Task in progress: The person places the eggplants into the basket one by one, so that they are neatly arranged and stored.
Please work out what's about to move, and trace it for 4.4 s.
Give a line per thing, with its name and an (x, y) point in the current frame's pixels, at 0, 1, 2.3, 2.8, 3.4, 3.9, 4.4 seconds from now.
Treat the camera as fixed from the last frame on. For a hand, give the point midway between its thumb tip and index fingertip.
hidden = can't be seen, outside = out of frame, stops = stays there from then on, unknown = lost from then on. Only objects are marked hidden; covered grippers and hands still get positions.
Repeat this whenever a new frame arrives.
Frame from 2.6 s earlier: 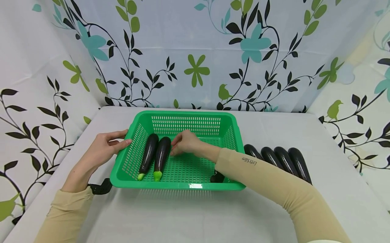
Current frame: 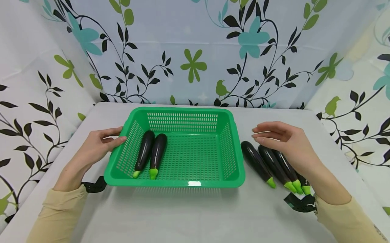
dark purple eggplant with green stem: (302, 178) (302, 178) (302, 178) (302, 178) (305, 166) stops
right hand: (253, 133) (297, 149) (294, 154) stops

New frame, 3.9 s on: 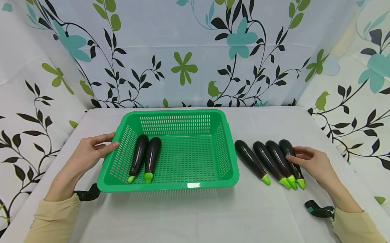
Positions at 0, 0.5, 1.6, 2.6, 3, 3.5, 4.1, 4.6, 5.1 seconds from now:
dark purple eggplant with green stem: (292, 161) (293, 161) (295, 159) (292, 155) (289, 153) (279, 152) (261, 148) (253, 146) (240, 144)
right hand: (286, 152) (287, 152) (291, 150) (292, 147) (289, 145) (281, 142) (262, 138) (253, 136) (242, 133)

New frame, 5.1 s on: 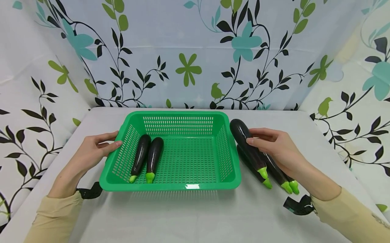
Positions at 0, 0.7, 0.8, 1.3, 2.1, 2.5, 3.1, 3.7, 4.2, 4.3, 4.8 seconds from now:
dark purple eggplant with green stem: (247, 145) (230, 132) (226, 129) (203, 118) (176, 117) (170, 126) (173, 144) (171, 152) (170, 156) stops
right hand: (244, 136) (226, 123) (222, 120) (200, 110) (172, 109) (165, 119) (165, 136) (170, 147) stops

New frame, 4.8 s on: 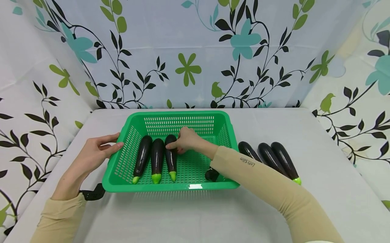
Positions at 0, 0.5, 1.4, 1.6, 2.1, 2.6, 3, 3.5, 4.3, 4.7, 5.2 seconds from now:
right hand: (169, 149) (170, 138) (178, 110) (190, 110) (227, 117) (259, 130) (271, 134) (277, 139) (279, 147) (279, 149) (277, 149)

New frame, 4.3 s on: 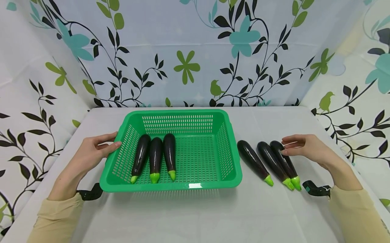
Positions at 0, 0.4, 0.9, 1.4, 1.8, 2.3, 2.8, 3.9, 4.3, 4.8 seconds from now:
dark purple eggplant with green stem: (285, 162) (285, 162) (286, 159) (286, 157) (286, 156) (285, 156) (287, 155) (285, 151) (285, 149) (281, 148)
right hand: (278, 145) (278, 148) (276, 148) (276, 146) (277, 146) (277, 145) (278, 144) (278, 141) (279, 138) (277, 137)

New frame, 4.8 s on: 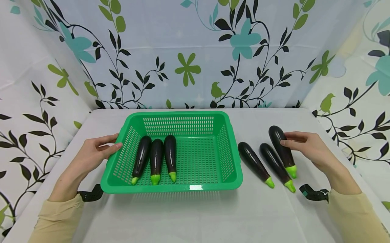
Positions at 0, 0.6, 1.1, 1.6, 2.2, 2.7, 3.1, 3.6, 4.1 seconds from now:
dark purple eggplant with green stem: (282, 149) (279, 147) (276, 146) (275, 147) (274, 147) (274, 147) (274, 147) (274, 145) (270, 145)
right hand: (278, 138) (277, 136) (275, 135) (273, 136) (273, 136) (273, 136) (273, 136) (273, 135) (270, 134)

